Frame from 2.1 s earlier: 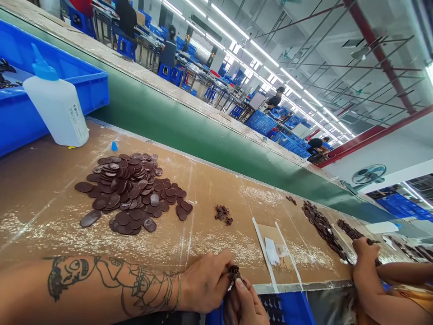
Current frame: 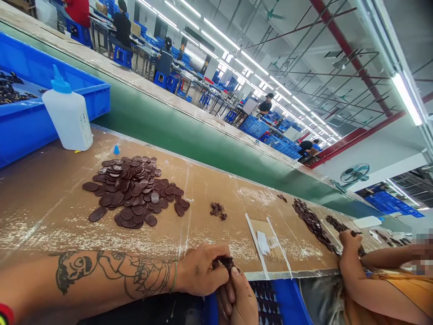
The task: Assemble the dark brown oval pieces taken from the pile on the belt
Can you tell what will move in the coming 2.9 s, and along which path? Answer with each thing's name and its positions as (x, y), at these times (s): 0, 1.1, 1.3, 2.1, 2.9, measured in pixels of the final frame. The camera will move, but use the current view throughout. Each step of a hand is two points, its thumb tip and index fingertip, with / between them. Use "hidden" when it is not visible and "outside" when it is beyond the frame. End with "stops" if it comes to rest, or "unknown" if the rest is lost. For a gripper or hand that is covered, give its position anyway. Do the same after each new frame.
dark brown oval piece: (223, 262) (232, 268) (232, 271) (233, 273) (237, 283)
small dark brown claw clip: (229, 265) (237, 270) (238, 273) (239, 275) (241, 288)
left hand: (224, 273)/(224, 271) (232, 285)/(235, 283) (236, 285)/(231, 287) (238, 286)/(236, 290) (225, 290)/(235, 272)
right hand: (235, 269)/(234, 290) (242, 273)/(235, 280) (243, 275)/(234, 282) (246, 277)/(236, 287) (250, 294)/(240, 293)

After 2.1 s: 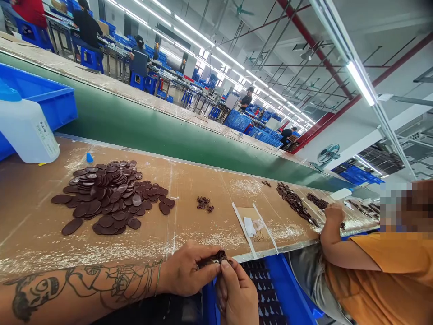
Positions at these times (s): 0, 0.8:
dark brown oval piece: (216, 257) (223, 265)
small dark brown claw clip: (222, 257) (227, 270)
left hand: (221, 267)/(220, 271) (213, 275)/(222, 256)
right hand: (227, 257)/(222, 270) (233, 272)/(226, 273)

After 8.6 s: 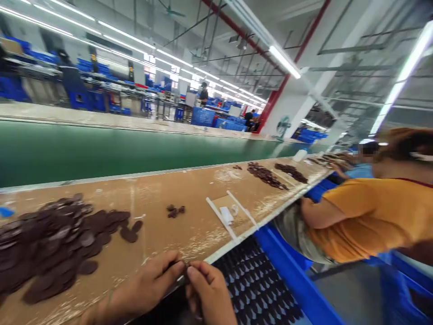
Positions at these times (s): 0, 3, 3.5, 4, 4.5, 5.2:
dark brown oval piece: (177, 265) (150, 270) hidden hidden hidden hidden
small dark brown claw clip: (187, 269) (213, 247) (240, 210) stops
left hand: (182, 264)/(175, 279) (169, 251)/(161, 255) (174, 253)/(170, 256) stops
right hand: (186, 266)/(181, 275) (213, 243)/(213, 255) (239, 202)/(240, 204) (236, 203)/(238, 205) stops

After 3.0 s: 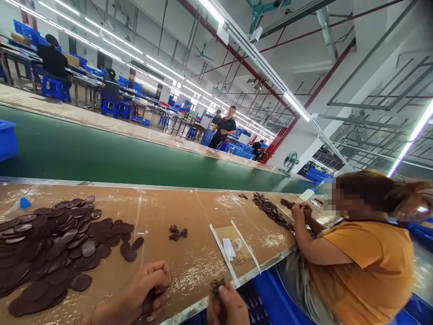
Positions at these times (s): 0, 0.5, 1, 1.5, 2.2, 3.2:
small dark brown claw clip: (217, 287) (247, 247) (244, 247) stops
left hand: (171, 280)/(162, 283) (176, 283)/(171, 286) (174, 287)/(172, 286) (174, 285)/(174, 285) stops
right hand: (219, 281)/(215, 296) (247, 238)/(247, 240) (243, 237)/(245, 240) (241, 237)/(243, 239) stops

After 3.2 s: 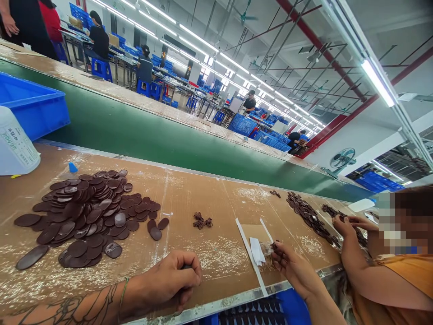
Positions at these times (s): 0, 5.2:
small dark brown claw clip: (275, 251) (202, 276)
left hand: (199, 282)/(198, 279) (195, 276)/(188, 280)
right hand: (272, 242)/(273, 243) (198, 280)/(201, 280)

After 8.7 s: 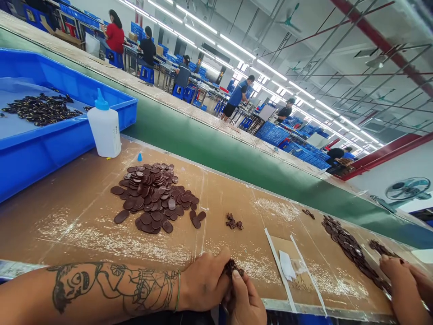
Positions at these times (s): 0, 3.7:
left hand: (231, 274)/(227, 274) (224, 242)/(225, 244)
right hand: (234, 268)/(231, 279) (250, 292)/(248, 284)

